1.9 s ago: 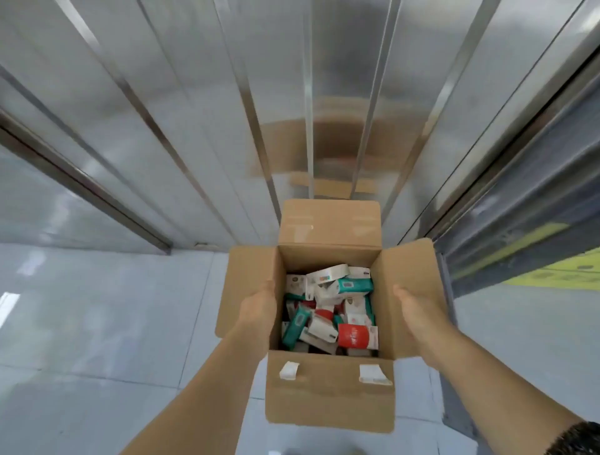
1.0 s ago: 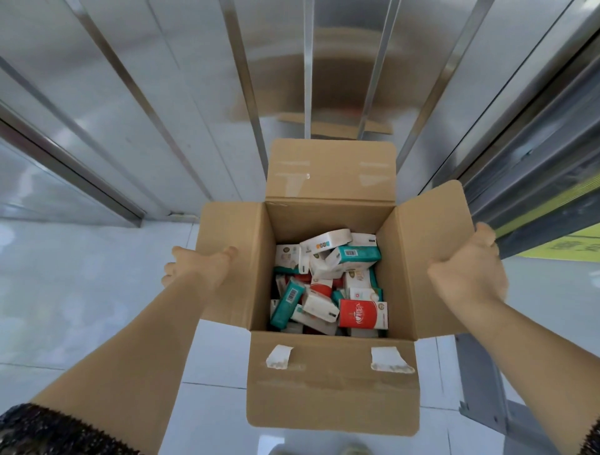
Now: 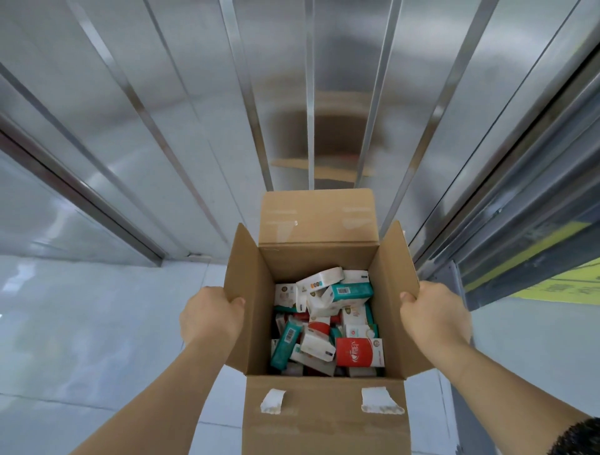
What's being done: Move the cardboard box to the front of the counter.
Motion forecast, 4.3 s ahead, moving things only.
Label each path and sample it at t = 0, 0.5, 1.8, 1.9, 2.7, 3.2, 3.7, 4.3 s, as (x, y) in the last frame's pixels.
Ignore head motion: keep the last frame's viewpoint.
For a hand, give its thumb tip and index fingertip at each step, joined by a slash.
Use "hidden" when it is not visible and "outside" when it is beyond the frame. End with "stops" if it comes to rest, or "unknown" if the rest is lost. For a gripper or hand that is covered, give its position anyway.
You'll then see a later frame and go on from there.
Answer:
open cardboard box: (322, 314) (276, 285) hidden hidden hidden hidden hidden hidden
left hand: (236, 293)/(228, 307) (140, 260)/(131, 283) unknown
right hand: (405, 288)/(409, 302) (413, 235)/(423, 259) unknown

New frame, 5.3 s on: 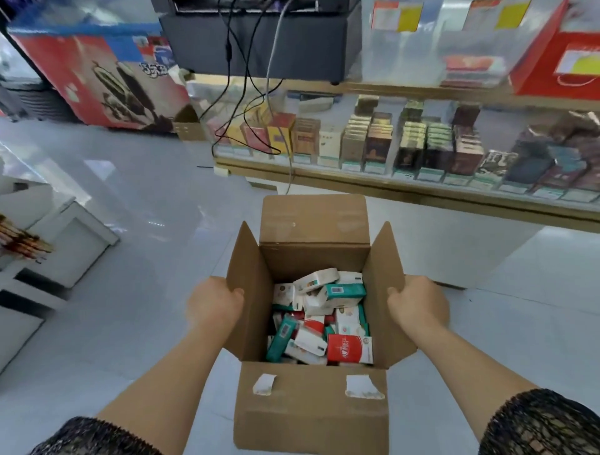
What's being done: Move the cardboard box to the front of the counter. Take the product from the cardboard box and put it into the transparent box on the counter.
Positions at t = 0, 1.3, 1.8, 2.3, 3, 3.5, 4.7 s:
open cardboard box: (315, 308) (314, 278) (322, 286) stops
white and teal tissue pack: (316, 280) (316, 280) (316, 280) (316, 280) (316, 280) (316, 280) (340, 286)
left hand: (235, 287)/(228, 301) (271, 253)/(266, 260) (283, 264)/(278, 269) (282, 264)/(276, 268) (290, 266)/(291, 260) (310, 259)/(316, 259) (303, 286)/(307, 279)
right hand: (394, 286)/(397, 299) (360, 272)/(360, 277) (366, 281)/(364, 286) (367, 279)/(368, 283) (370, 278)/(385, 267) (345, 260)/(340, 258) (325, 273)/(324, 268)

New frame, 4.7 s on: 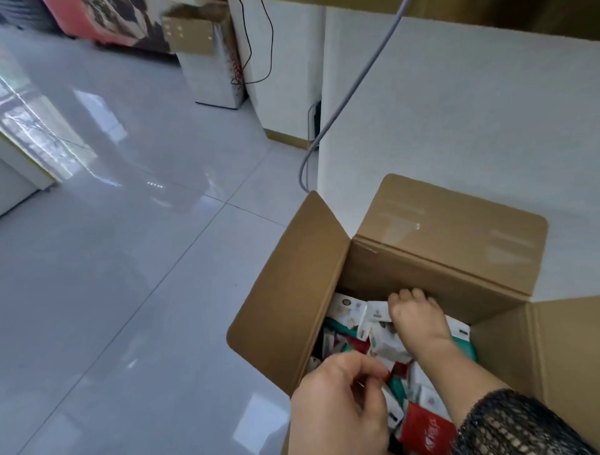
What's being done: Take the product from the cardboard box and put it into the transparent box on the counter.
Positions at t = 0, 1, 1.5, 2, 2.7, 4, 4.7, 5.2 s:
white and teal tissue pack: (384, 313) outside hidden hidden hidden hidden hidden hidden
left hand: (385, 385)/(395, 359) outside unknown
right hand: (402, 311)/(395, 297) outside unknown

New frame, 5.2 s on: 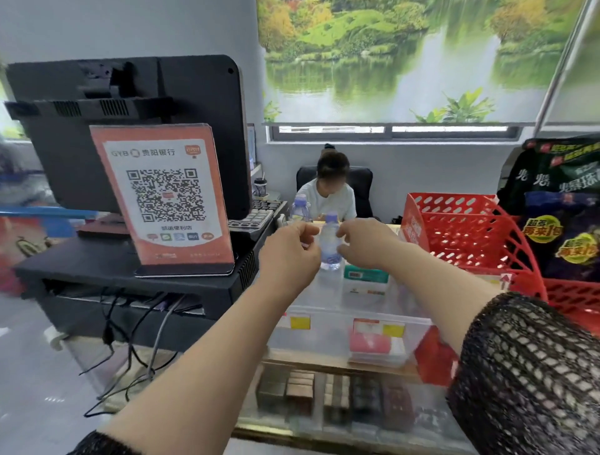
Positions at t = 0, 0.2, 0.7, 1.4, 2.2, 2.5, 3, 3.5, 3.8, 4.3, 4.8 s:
white and teal tissue pack: outside outside outside outside outside outside outside outside outside (331, 229) (360, 242)
left hand: (312, 242)/(319, 229) (297, 266)/(302, 251) (241, 417)/(237, 385) outside outside outside outside outside (213, 447)/(210, 412) (217, 274)/(226, 256) (274, 242)/(289, 241)
right hand: (339, 245)/(335, 234) (330, 256)/(324, 245) (267, 390)/(266, 385) outside outside outside outside outside (238, 447)/(237, 364) (343, 248)/(351, 218) (370, 248)/(361, 232)

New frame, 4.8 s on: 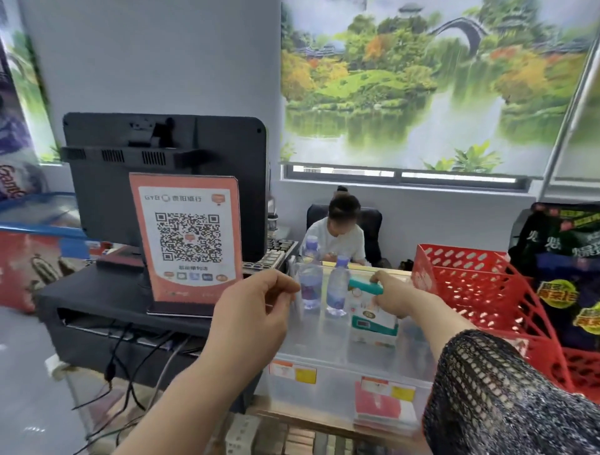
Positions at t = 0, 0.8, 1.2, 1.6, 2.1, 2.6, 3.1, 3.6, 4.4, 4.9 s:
white and teal tissue pack: (369, 293) (369, 305) (368, 303) (368, 302) (366, 302) (374, 301) stops
left hand: (288, 291)/(303, 291) (321, 281)/(334, 280) (310, 283)/(323, 281) (306, 289)/(319, 288) (302, 291)/(315, 290) (298, 291)/(310, 288) (306, 292)/(318, 289) (271, 374)/(279, 373) outside outside
right hand: (378, 296)/(369, 279) (377, 298)/(375, 291) (380, 306)/(376, 296) (376, 314)/(376, 292) (378, 305)/(369, 289) (363, 330)/(352, 326) (347, 303)/(335, 298) (321, 330)/(310, 315) outside outside

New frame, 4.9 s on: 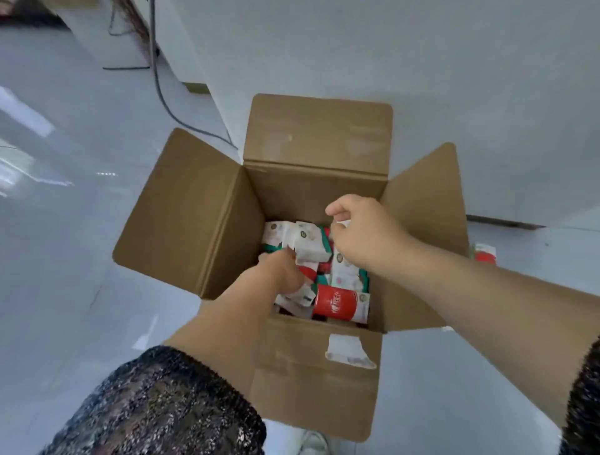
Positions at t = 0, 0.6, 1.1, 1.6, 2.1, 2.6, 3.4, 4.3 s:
white and teal tissue pack: (300, 293) (298, 274) hidden hidden hidden hidden hidden hidden
left hand: (298, 275)/(293, 255) (292, 255)/(290, 252) unknown
right hand: (333, 224)/(322, 208) (343, 211)/(328, 194) unknown

